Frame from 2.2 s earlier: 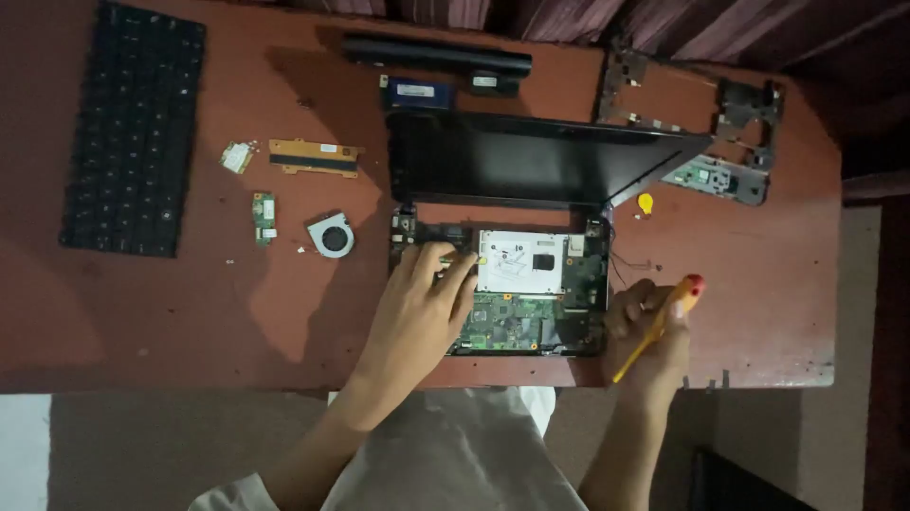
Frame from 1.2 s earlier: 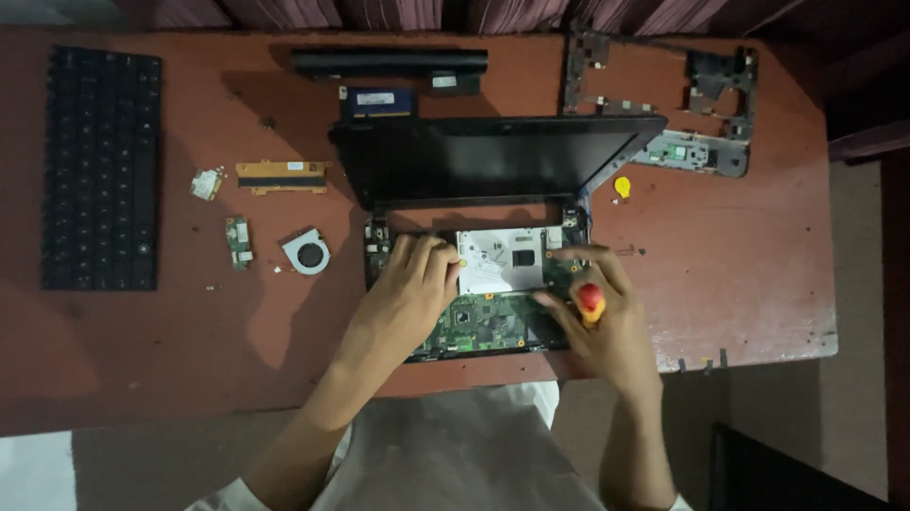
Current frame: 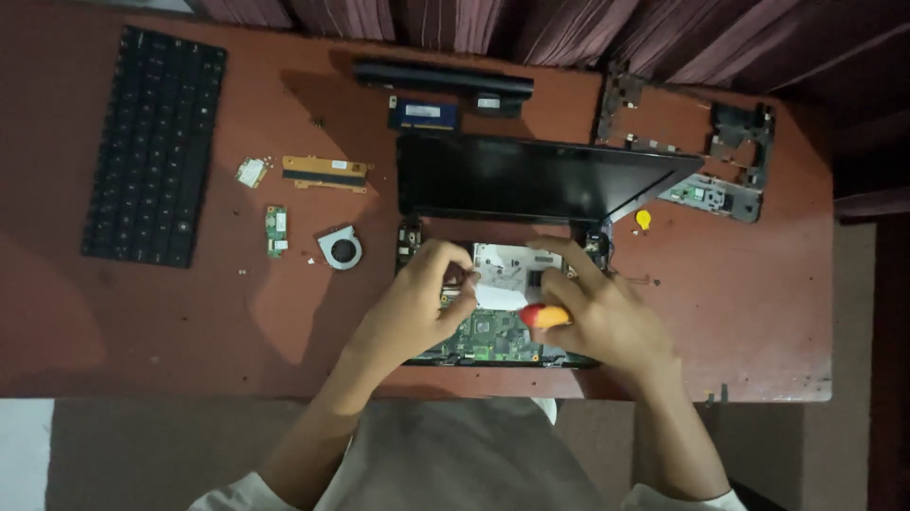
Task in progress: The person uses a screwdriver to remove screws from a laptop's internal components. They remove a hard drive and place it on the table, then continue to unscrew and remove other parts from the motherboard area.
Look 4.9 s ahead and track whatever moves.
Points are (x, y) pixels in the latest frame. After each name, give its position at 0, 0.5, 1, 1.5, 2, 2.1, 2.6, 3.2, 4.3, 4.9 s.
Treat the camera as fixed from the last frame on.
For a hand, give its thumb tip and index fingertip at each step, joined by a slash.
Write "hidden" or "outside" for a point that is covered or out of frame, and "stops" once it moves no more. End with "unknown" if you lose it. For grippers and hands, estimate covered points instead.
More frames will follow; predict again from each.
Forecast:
yellow screwdriver with red cap: (547, 317) (701, 321) (652, 318) (690, 332) (683, 315) (681, 314) (662, 313) (670, 290) (644, 276) (653, 279)
hard drive in silver caddy: (515, 277) (510, 278) (508, 273) (516, 298) (518, 300) (519, 301) (521, 300) (513, 292) stops
left hand: (478, 283)/(469, 267) (481, 294)/(480, 246) (506, 293)/(492, 258) (519, 307)/(494, 290) (522, 307)/(499, 293) (521, 307)/(499, 293) (524, 312)/(503, 299) (513, 302)/(509, 281) (508, 309)/(486, 288) (514, 301)/(490, 287)
right hand: (539, 323)/(555, 303) (673, 309)/(672, 301) (703, 325)/(645, 306) (657, 339)/(666, 321) (680, 334)/(663, 300) (679, 332)/(662, 297) (620, 316)/(630, 296) (639, 292)/(651, 274) (658, 287)/(660, 226) (680, 292)/(673, 253)

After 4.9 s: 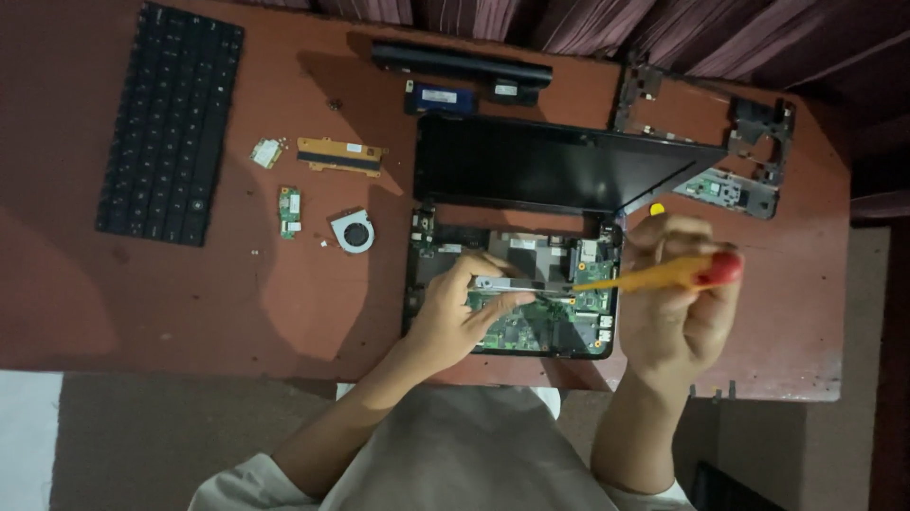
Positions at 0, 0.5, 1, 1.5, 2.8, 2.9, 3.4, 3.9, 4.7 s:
yellow screwdriver with red cap: (665, 275) (680, 283) (634, 301) (672, 281) (678, 258) (684, 256) (710, 267) (589, 278) (548, 266)
hard drive in silver caddy: (523, 285) (523, 283) (523, 286) (525, 288) (517, 287) (520, 287) (516, 310) (437, 399) (396, 388)
left hand: (522, 295)/(498, 280) (515, 295)/(494, 281) (523, 294)/(502, 281) (524, 296)/(500, 283) (517, 302)/(493, 276) (518, 303)/(494, 277) (514, 311)/(494, 272) (442, 313)/(459, 285) (395, 312)/(401, 297)
right hand: (692, 289)/(687, 249) (647, 282)/(655, 271) (592, 326)/(657, 258) (644, 283)/(641, 280) (658, 270)/(673, 236) (665, 266)/(676, 234) (719, 265)/(721, 239) (602, 270)/(601, 251) (548, 270)/(561, 241)

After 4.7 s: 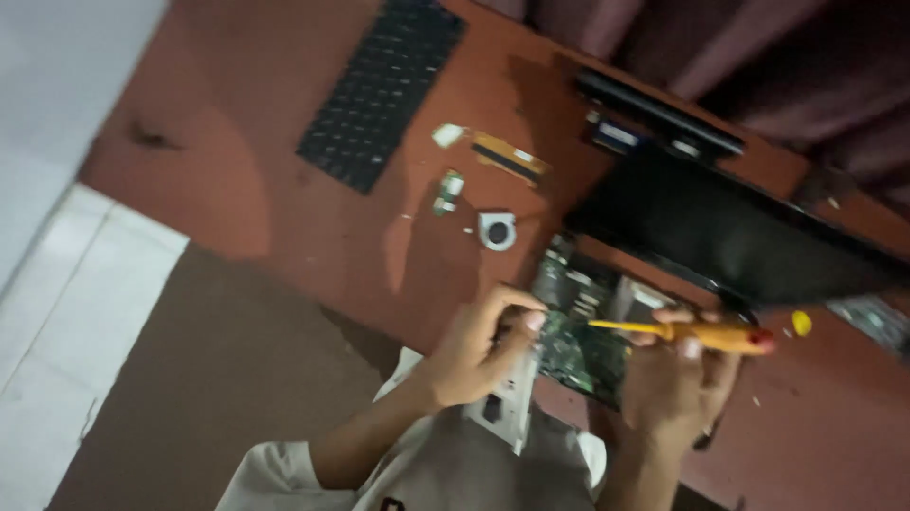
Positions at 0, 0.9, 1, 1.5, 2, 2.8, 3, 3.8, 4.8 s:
yellow screwdriver with red cap: (690, 335) (662, 333) (661, 332) (702, 350) (730, 361) (802, 385) (779, 375) (744, 369) (727, 395)
hard drive in silver caddy: (509, 392) (364, 299) (363, 300) (496, 372) (600, 341) (585, 324) (568, 302) (610, 355) (592, 353)
left hand: (534, 322)/(539, 310) (387, 230)/(385, 231) (386, 229)/(382, 234) (517, 384)/(525, 321) (584, 334)/(577, 313) (560, 319)/(559, 308) (532, 297)/(538, 289) (584, 360)/(596, 334) (588, 356)/(601, 345)
right hand: (690, 339)/(711, 316) (657, 335)/(669, 317) (654, 338)/(663, 320) (692, 353)/(709, 324) (726, 363)/(719, 341) (800, 391)/(792, 362) (781, 381)/(776, 354) (758, 372)/(745, 345) (728, 406)/(699, 370)

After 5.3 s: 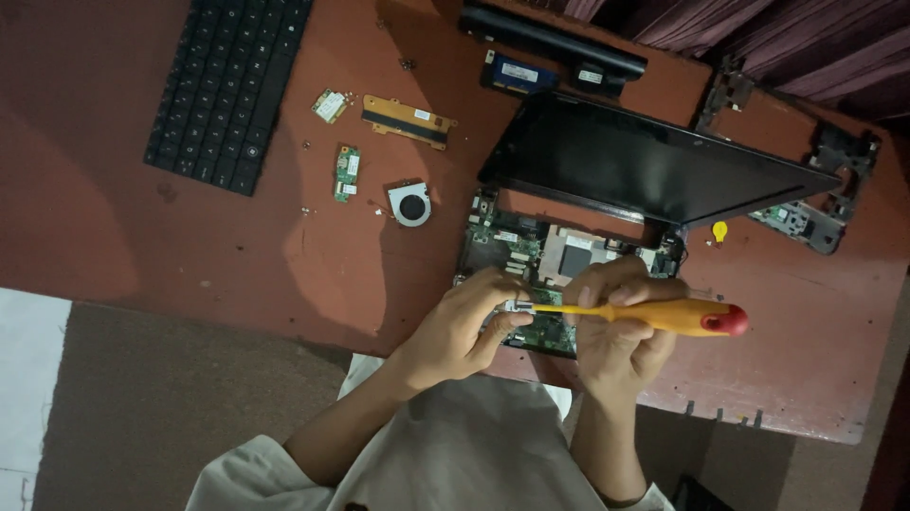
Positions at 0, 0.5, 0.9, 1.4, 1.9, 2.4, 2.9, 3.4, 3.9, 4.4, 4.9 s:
yellow screwdriver with red cap: (651, 315) (649, 330) (628, 307) (622, 327) (574, 284) (606, 276) (580, 268) (584, 277) (603, 271) (615, 275) (607, 263)
left hand: (527, 312)/(533, 302) (528, 309)/(539, 298) (519, 316)/(524, 302) (502, 306)/(510, 289) (516, 316)/(520, 308) (518, 302)/(523, 296) (517, 302)/(516, 291) (514, 301)/(515, 289) (514, 302)/(517, 292) stops
right hand: (651, 326)/(625, 302) (599, 344)/(605, 310) (577, 328)/(626, 281) (617, 351)/(615, 313) (563, 299)/(581, 242) (546, 328)/(610, 289) (575, 280)/(629, 168) (600, 291)/(598, 238) (578, 291)/(622, 231) (653, 271)/(716, 212) (601, 276)/(616, 187)

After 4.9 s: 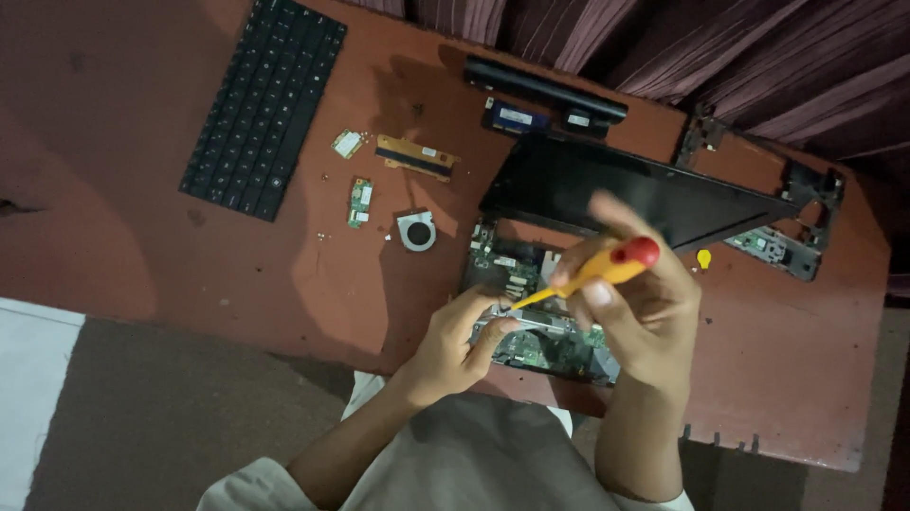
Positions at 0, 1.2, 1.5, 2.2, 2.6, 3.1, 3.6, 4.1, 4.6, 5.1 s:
yellow screwdriver with red cap: (594, 273) (590, 248) (614, 245) (597, 260) (570, 303) (554, 302) (552, 301) (574, 297) (631, 388) (685, 399)
hard drive in silver caddy: (529, 319) (523, 314) (522, 327) (488, 382) (320, 339) (305, 324) (304, 325) (321, 344) (520, 331) (587, 320)
left hand: (510, 323)/(513, 307) (512, 311)/(508, 295) (515, 322)/(483, 288) (474, 307)/(475, 297) (303, 276)/(303, 280) (300, 248)/(309, 247) (302, 246)/(308, 257) (300, 292)/(322, 279) (498, 314)/(504, 302) (560, 325)/(564, 285)
right hand: (590, 284)/(600, 207) (576, 261)/(594, 209) (618, 252)/(637, 208) (595, 266)/(622, 228) (573, 301)/(577, 271) (554, 305)/(554, 281) (551, 302)/(548, 273) (585, 299)/(587, 269) (552, 346)/(550, 331) (632, 335)/(631, 326)

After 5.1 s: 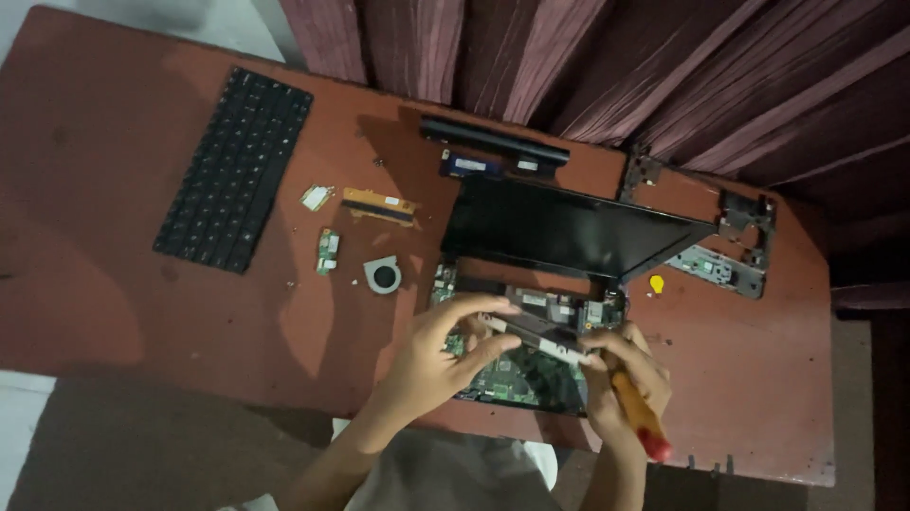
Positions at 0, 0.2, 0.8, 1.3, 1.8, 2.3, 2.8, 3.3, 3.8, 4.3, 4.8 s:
yellow screwdriver with red cap: (634, 407) (648, 412) (648, 348) (612, 344) (590, 331) (579, 319) (596, 314) (588, 297) stops
hard drive in silver caddy: (537, 338) (547, 356) (540, 349) (527, 349) (536, 350) (533, 344) (532, 342) (534, 340) stops
left hand: (510, 343)/(511, 306) (526, 370)/(536, 335) (519, 359)/(526, 337) (510, 359)/(522, 342) (513, 356)/(529, 339) (514, 350)/(526, 333) (520, 351)/(527, 337) (522, 352)/(527, 340) (519, 352)/(526, 338) (515, 349)/(520, 339) (515, 347)/(517, 341)
right hand: (583, 350)/(581, 341) (591, 361)/(593, 353) (668, 344)/(643, 329) (612, 353)/(597, 329) (569, 349)/(574, 320) (587, 335)/(621, 301) (617, 305)/(671, 296) (619, 309)/(636, 260) (620, 323)/(635, 275) (617, 310)/(637, 264) (573, 292)/(630, 255)

